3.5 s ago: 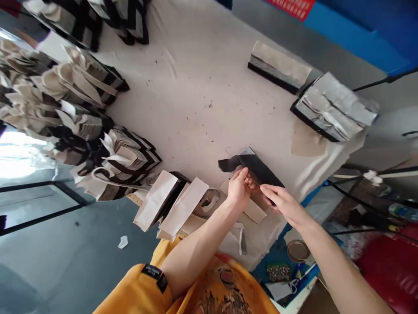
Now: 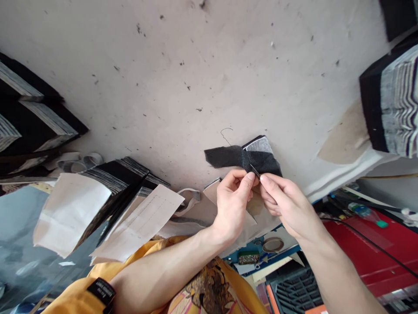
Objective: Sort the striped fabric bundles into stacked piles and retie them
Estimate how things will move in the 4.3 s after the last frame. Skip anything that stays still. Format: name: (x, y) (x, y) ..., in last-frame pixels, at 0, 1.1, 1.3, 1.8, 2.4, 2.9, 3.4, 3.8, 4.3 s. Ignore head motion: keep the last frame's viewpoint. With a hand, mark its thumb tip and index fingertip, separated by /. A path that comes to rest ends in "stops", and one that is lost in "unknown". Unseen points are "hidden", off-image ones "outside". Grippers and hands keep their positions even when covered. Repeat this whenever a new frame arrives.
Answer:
black thread snips: (257, 174) (262, 180) (263, 181) (263, 180) (261, 178) (259, 174) (257, 172) (257, 170) (255, 167)
right hand: (261, 176)/(267, 196) (263, 180)/(262, 196) (265, 181)/(263, 196) (265, 181)/(268, 199) (264, 182)/(270, 199) (262, 177)/(273, 196) (261, 176)/(272, 196) (260, 176)/(270, 195) (257, 171)/(259, 187)

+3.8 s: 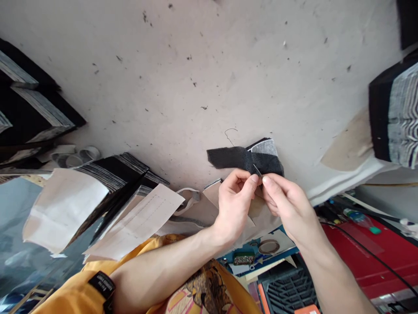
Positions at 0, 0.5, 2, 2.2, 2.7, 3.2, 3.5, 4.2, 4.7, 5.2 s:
black thread snips: (260, 174) (259, 171) (258, 170) (257, 168) (256, 166) (262, 173) (262, 176) (261, 174) (263, 180) (334, 289)
black fabric scrap: (227, 158) (227, 158) (237, 169) (238, 170) (237, 169) (237, 168) (237, 168) (237, 168) (233, 165) (238, 295)
left hand: (260, 174)/(255, 186) (259, 175)/(252, 188) (247, 163)/(248, 164) (247, 164)/(249, 168) (249, 165)/(250, 171) (247, 162)/(249, 167) (247, 162)/(249, 166) (247, 164)/(249, 168) (236, 157)/(232, 166) (237, 295)/(223, 257)
right hand: (263, 179)/(271, 199) (261, 174)/(261, 190) (262, 174)/(264, 191) (260, 172)/(264, 191) (258, 169)/(261, 186) (260, 169)/(266, 188) (261, 172)/(267, 191) (260, 170)/(266, 188) (261, 171)/(254, 181) (343, 283)/(304, 261)

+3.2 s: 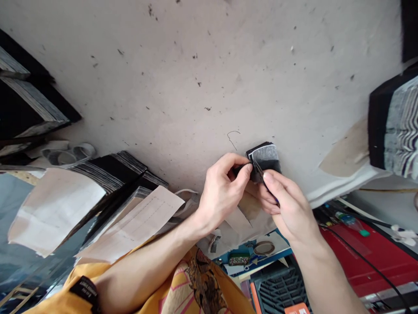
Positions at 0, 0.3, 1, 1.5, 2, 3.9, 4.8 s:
black thread snips: (263, 177) (263, 181) (263, 178) (264, 184) (331, 296) (248, 297) hidden
black fabric scrap: (238, 171) (238, 171) (238, 172) (235, 168) (243, 307) hidden hidden
left hand: (249, 166)/(251, 171) (249, 166)/(250, 170) (249, 168)/(251, 172) (239, 161)/(235, 169) (245, 310)/(227, 266) unknown
right hand: (262, 174)/(267, 193) (263, 176)/(267, 195) (262, 174)/(266, 192) (263, 176)/(255, 185) (341, 290)/(303, 267) (249, 302)/(247, 287) outside/(276, 299)

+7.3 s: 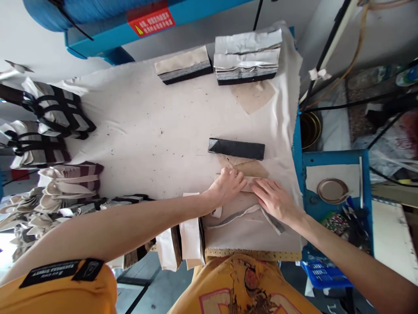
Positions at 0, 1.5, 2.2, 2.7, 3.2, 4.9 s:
stack of black fabric strips: (236, 148) hidden hidden hidden hidden (189, 91)
stack of beige and grey fabric strips: (246, 184) (237, 149) (236, 148) (236, 150) (241, 152) (188, 82)
left hand: (235, 184)/(236, 183) (211, 139)/(219, 139) (217, 139)/(224, 140) (225, 153)/(229, 137) (229, 154)/(233, 134) (164, 81)/(159, 83)
right hand: (258, 193)/(249, 187) (262, 150)/(258, 143) (251, 155)/(245, 140) (248, 159)/(245, 143) (247, 153)/(248, 151) unknown

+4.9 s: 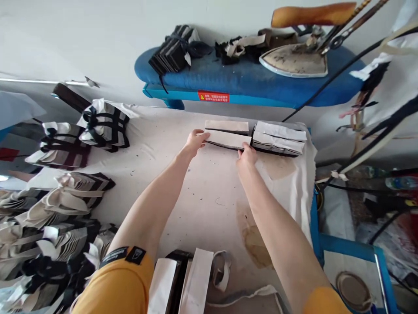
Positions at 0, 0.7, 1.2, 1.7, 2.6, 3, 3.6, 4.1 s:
stack of black fabric strips: (227, 146) (226, 157) (233, 196) (231, 200) (233, 201) (236, 205) (239, 200) (239, 205)
stack of beige and grey fabric strips: (227, 139) (228, 149) (233, 203) (232, 200) (232, 199) (228, 199) (212, 210) (220, 233)
left hand: (210, 134)/(204, 133) (210, 145)/(205, 144) (214, 193)/(210, 187) (244, 218)/(239, 209) (244, 214)/(239, 204) (234, 208)/(235, 201) (203, 218)/(210, 207) (215, 246)/(224, 221)

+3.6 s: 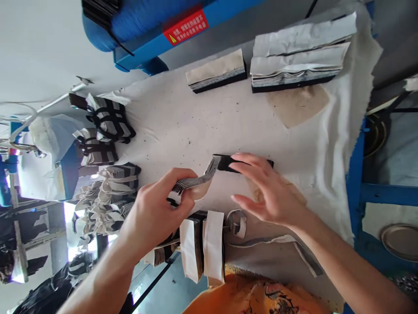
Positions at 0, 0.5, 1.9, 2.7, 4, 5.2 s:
stack of beige and grey fabric strips: (198, 182) (206, 205) (249, 186) (243, 163) (245, 167) (219, 125)
left hand: (188, 192)/(196, 179) (198, 218)/(205, 194) (215, 185)/(224, 177) (213, 164)/(224, 155) (226, 169)/(231, 152) (201, 128)/(199, 127)
right hand: (236, 192)/(227, 166) (212, 210)/(217, 209) (270, 192)/(268, 187) (264, 165)/(259, 157) (256, 172)/(257, 163) (236, 121)/(248, 119)

